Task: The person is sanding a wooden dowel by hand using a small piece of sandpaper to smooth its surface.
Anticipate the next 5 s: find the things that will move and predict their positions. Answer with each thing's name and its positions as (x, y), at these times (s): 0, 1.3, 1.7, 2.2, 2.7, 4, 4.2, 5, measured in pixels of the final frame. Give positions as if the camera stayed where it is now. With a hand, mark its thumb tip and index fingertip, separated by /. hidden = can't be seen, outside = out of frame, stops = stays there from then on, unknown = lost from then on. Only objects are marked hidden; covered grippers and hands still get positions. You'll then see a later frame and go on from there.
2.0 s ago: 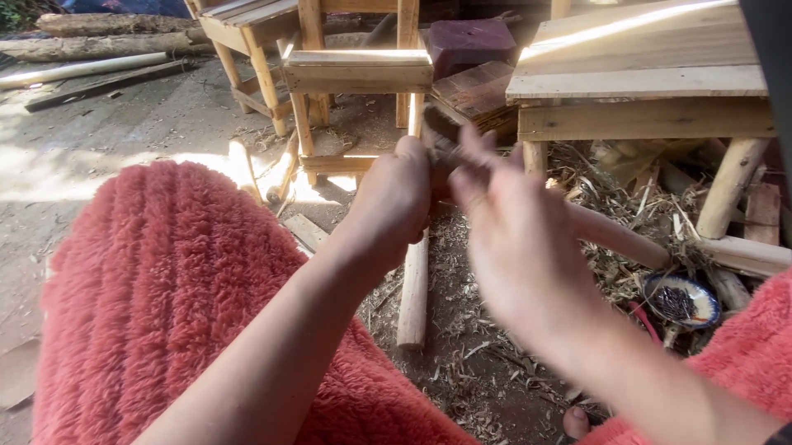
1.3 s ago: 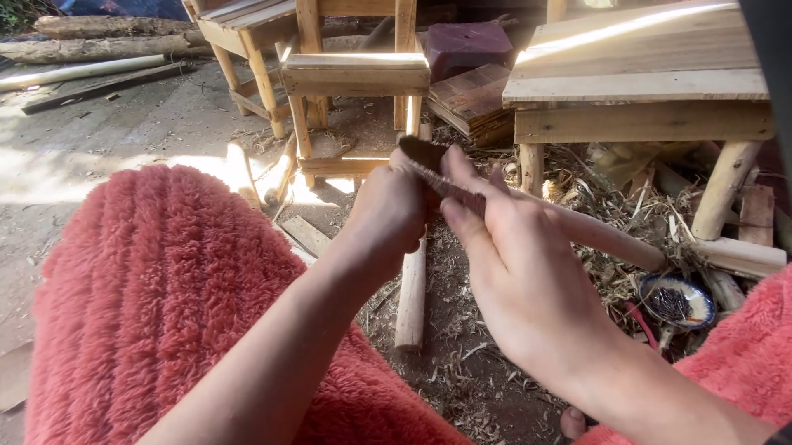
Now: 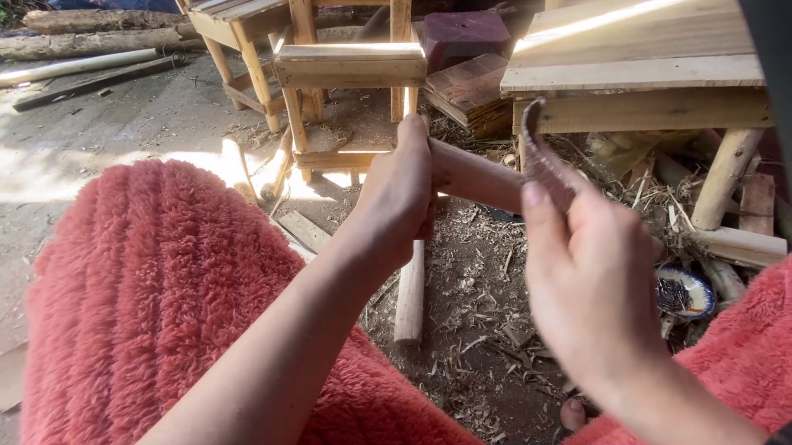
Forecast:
wooden dowel: (505, 189) (569, 205) (577, 199) (566, 188) (562, 189) (628, 201) (550, 188) (533, 175)
small piece of brown sandpaper: (547, 158) (468, 140) (471, 136) (470, 135) (459, 125) (506, 143) (560, 155) (543, 132)
left hand: (414, 116)/(452, 165) (417, 147)/(476, 191) (424, 137)/(455, 177) (419, 131)/(472, 176) (418, 129)/(468, 174) (472, 128)/(476, 165) (479, 130)/(478, 172) (463, 127)/(473, 174)
right hand: (528, 193)/(525, 244) (479, 165)/(469, 135) (475, 179)/(470, 136) (478, 177)/(476, 135) (470, 166)/(467, 127) (518, 182)/(503, 169) (567, 159)/(559, 191) (554, 156)/(547, 193)

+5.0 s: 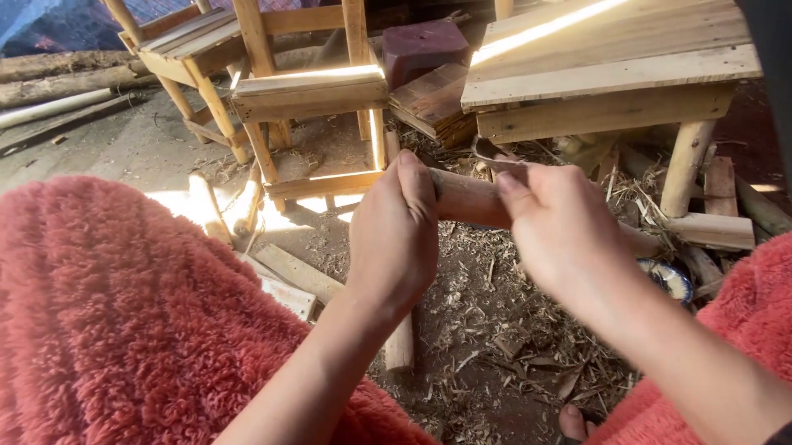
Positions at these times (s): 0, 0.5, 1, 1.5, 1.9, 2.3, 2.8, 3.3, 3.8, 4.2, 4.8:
wooden dowel: (489, 204) (474, 199) (576, 224) (492, 208) (475, 204) (619, 237) (603, 228) (474, 205) (544, 213) (485, 197) (443, 187)
small piece of brown sandpaper: (495, 158) (494, 177) (436, 171) (497, 157) (483, 166) (456, 168) (448, 152) (473, 164) (500, 221) (490, 160) (481, 174)
left hand: (412, 163)/(430, 206) (382, 148)/(429, 189) (427, 185)/(421, 201) (426, 177)/(436, 198) (408, 162)/(448, 196) (420, 171)/(444, 203) (426, 162)/(446, 191) (422, 159)/(459, 191) (405, 145)/(445, 181) (432, 146)/(493, 198) (416, 152)/(445, 183)
right hand: (509, 181)/(507, 218) (494, 212)/(481, 205) (446, 209)/(454, 272) (508, 174)/(519, 227) (504, 191)/(509, 244) (477, 191)/(500, 273) (471, 198)/(474, 181) (496, 194)/(502, 185) (490, 263)/(518, 339) (514, 215)/(487, 167) (492, 190)/(476, 189)

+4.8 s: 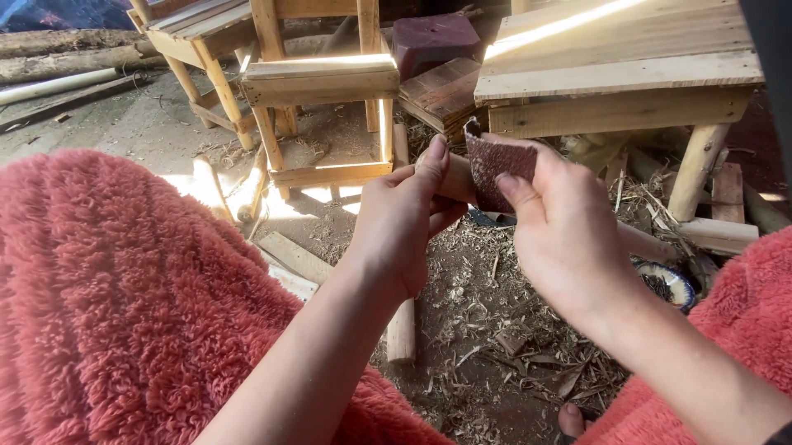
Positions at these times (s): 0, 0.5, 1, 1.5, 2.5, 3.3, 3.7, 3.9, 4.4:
wooden dowel: (458, 179) (480, 188) (485, 189) (503, 199) (486, 191) (498, 198) (538, 216) (520, 229) (496, 221)
small piece of brown sandpaper: (499, 167) (492, 150) (497, 147) (520, 142) (520, 144) (488, 158) (590, 172) (540, 200) (507, 178)
left hand: (434, 142)/(460, 175) (443, 149)/(472, 174) (447, 149)/(476, 171) (438, 155)/(465, 171) (439, 156)/(457, 162) (439, 161)/(450, 160) (442, 155)/(456, 164) (491, 210)/(462, 194) (438, 169)/(467, 191)
right hand: (509, 184)/(493, 182) (511, 178)/(501, 197) (510, 168)/(506, 198) (522, 161)/(531, 203) (522, 167)/(506, 195) (543, 219)/(478, 155) (602, 186)/(610, 176) (543, 207)/(546, 206) (527, 202)/(521, 209)

